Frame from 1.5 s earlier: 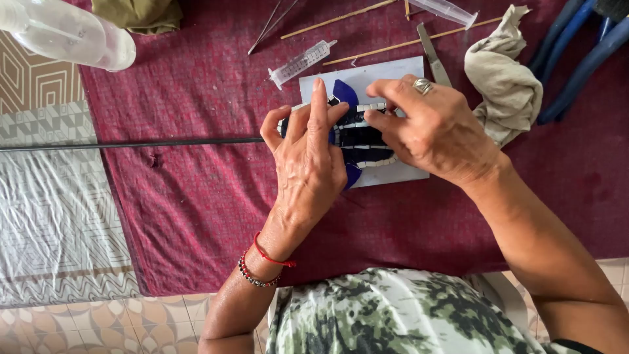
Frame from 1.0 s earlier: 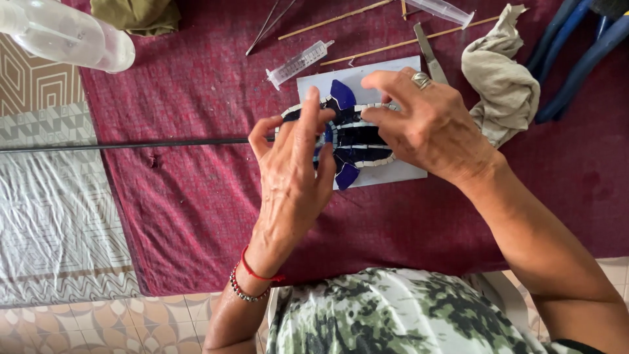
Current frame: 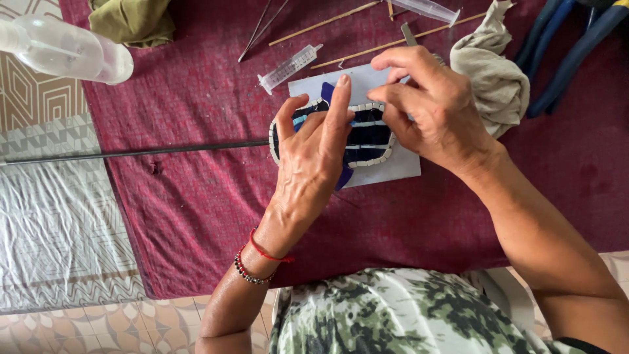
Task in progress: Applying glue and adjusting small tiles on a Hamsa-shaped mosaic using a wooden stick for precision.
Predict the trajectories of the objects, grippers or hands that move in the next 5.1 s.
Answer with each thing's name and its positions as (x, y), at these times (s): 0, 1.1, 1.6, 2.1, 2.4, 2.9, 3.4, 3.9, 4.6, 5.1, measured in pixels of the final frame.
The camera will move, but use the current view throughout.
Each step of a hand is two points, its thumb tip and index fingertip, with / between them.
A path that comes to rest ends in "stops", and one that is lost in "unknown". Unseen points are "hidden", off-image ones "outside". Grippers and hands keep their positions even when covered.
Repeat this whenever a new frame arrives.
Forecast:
off-white rag: (494, 77) (494, 77) (494, 77) (494, 77) (494, 77) (494, 77) (494, 77) (494, 77) (481, 98) (412, 119)
small blue glass tile: hidden hidden hidden hidden hidden (351, 116) (353, 116) (353, 117) (402, 84) (411, 98)
left hand: (341, 115)/(343, 84) (340, 113)/(343, 77) (341, 120)/(325, 81) (336, 121)/(325, 90) (340, 120)/(330, 89) (341, 114)/(339, 80) (339, 107)/(347, 85) (341, 110)/(327, 74) (388, 84)/(357, 65) (387, 104)/(342, 92)
right hand: (390, 88)/(373, 96) (382, 104)/(363, 104) (354, 120)/(365, 119) (353, 117)/(360, 110) (356, 113)/(369, 119) (371, 93)/(377, 96) (376, 91)/(371, 97) (384, 90)/(373, 100) (471, 44)/(475, 37) (398, 99)/(400, 88)

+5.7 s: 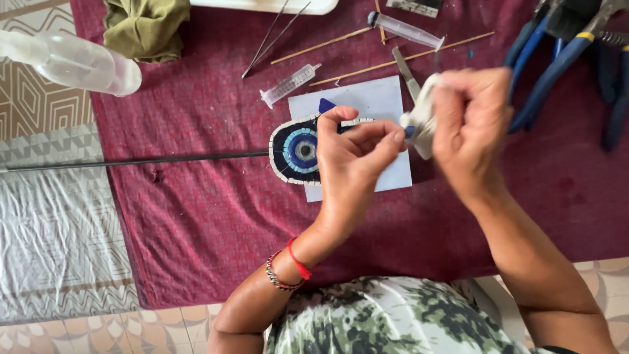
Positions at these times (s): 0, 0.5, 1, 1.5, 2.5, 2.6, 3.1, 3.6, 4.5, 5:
off-white rag: (425, 116) (443, 94) stops
small blue glass tile: (410, 131) (360, 134) (336, 132) (322, 137) (328, 135) (331, 134) (334, 132) (336, 132) (329, 132) (325, 134)
left hand: (397, 137)/(355, 124) (361, 131)/(325, 113) (344, 122)/(318, 91) (316, 148)/(301, 118) (329, 142)/(326, 119) (329, 142)/(325, 120) (330, 142)/(328, 119) (329, 144)/(329, 120) (323, 143)/(314, 118) (320, 141)/(312, 117)
right hand: (446, 85)/(450, 83) (384, 120)/(376, 111) (350, 128)/(348, 114) (346, 132)/(347, 127) (341, 139)/(344, 128) (352, 131)/(351, 124) (351, 146)/(348, 135) (357, 145)/(355, 134) (338, 143)/(356, 139) (343, 136)/(343, 125)

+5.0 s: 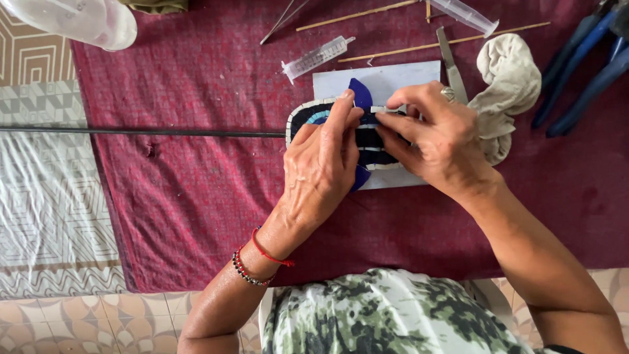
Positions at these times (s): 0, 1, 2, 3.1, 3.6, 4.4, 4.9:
long wooden skewer: (444, 42) (444, 42) (444, 42) (444, 42) (436, 46) (487, 55) (534, 63)
metal file with pale handle: (451, 65) (451, 65) (451, 65) (451, 65) (451, 65) (499, 17) (492, 5)
left hand: (348, 125)/(347, 97) (347, 124)/(348, 96) (354, 130)/(372, 104) (358, 130)/(371, 103) (341, 129)/(336, 97) (330, 124)/(318, 92) (399, 183)/(398, 174)
right hand: (375, 122)/(378, 109) (378, 113)/(377, 116) (413, 107)/(379, 114) (485, 51)/(475, 43) (486, 28)/(489, 42) outside (501, 65)/(500, 68)

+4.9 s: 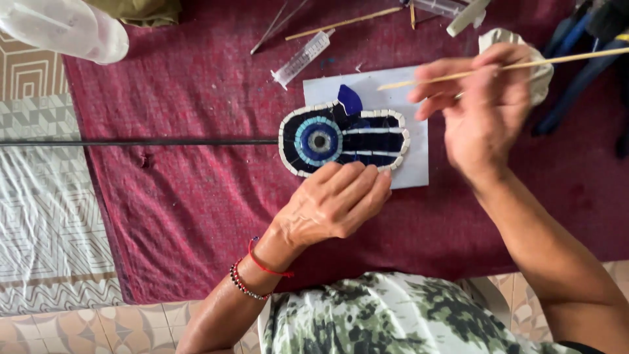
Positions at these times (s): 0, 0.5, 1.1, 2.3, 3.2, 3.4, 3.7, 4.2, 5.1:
long wooden skewer: (511, 67) (500, 121) (491, 150) (471, 198) (471, 198) (440, 204) (432, 207) (490, 166) (449, 211)
left hand: (387, 186)/(386, 178) (380, 164)/(370, 141) (379, 165)/(366, 141) (375, 153)/(353, 161) stops
right hand: (479, 70)/(479, 72) (404, 112)/(425, 105) (395, 125)/(421, 125) (380, 136)/(387, 143) (378, 136)/(386, 140) (381, 147)/(381, 151) (385, 151)/(385, 155) (387, 131)/(402, 138) (376, 145)/(383, 154)

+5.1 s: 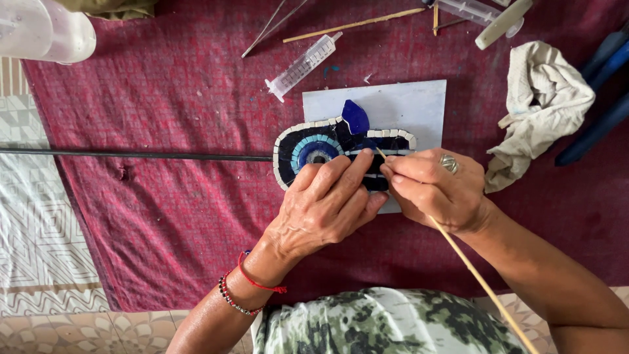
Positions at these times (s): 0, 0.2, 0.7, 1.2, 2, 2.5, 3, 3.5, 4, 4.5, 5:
long wooden skewer: (462, 256) (452, 254) (464, 255) (479, 258) (521, 256) (456, 257) (443, 255) (440, 256) (436, 256) (470, 208) (434, 212)
left hand: (382, 191)/(357, 196) (384, 193)/(358, 197) (383, 191)/(358, 195) (363, 164)/(374, 152) (362, 157)/(374, 138) (351, 149)/(343, 138) (358, 154)/(355, 140) (359, 153)/(360, 141) (358, 157)/(362, 141) (349, 165)/(356, 151) (347, 169)/(356, 151)
right hand: (385, 174)/(393, 185) (391, 183)/(392, 187) (391, 179)/(393, 184) (389, 171)/(395, 176) (404, 163)/(429, 168) (379, 171)/(402, 185) (386, 170)/(393, 182) (386, 171)/(393, 185) (388, 171)/(394, 185) (419, 132)/(421, 120) (375, 147)/(411, 162)

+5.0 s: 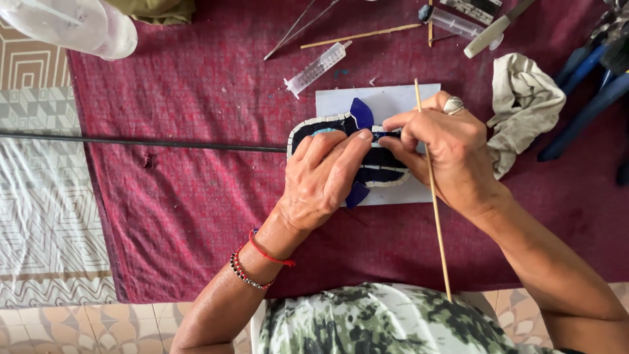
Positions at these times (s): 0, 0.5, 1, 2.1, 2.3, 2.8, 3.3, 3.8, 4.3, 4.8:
long wooden skewer: (432, 190) (416, 191) (406, 190) (400, 188) (395, 191) (410, 195) (460, 180) stops
left hand: (355, 152)/(364, 134) (355, 151)/(364, 133) (349, 157)/(369, 130) (356, 153)/(364, 135) (355, 154)/(364, 134) (358, 153)/(364, 134) (382, 133)/(411, 113) (393, 135)/(422, 111) (390, 136)/(402, 99) (380, 140)/(381, 107)
right hand: (380, 133)/(412, 147) (378, 132)/(398, 146) (383, 136)/(399, 156) (388, 124)/(395, 148) (379, 119)/(393, 147) (382, 131)/(391, 142) (410, 112)/(419, 117) (421, 113)/(439, 137) (422, 113)/(462, 151) (417, 117)/(456, 148)

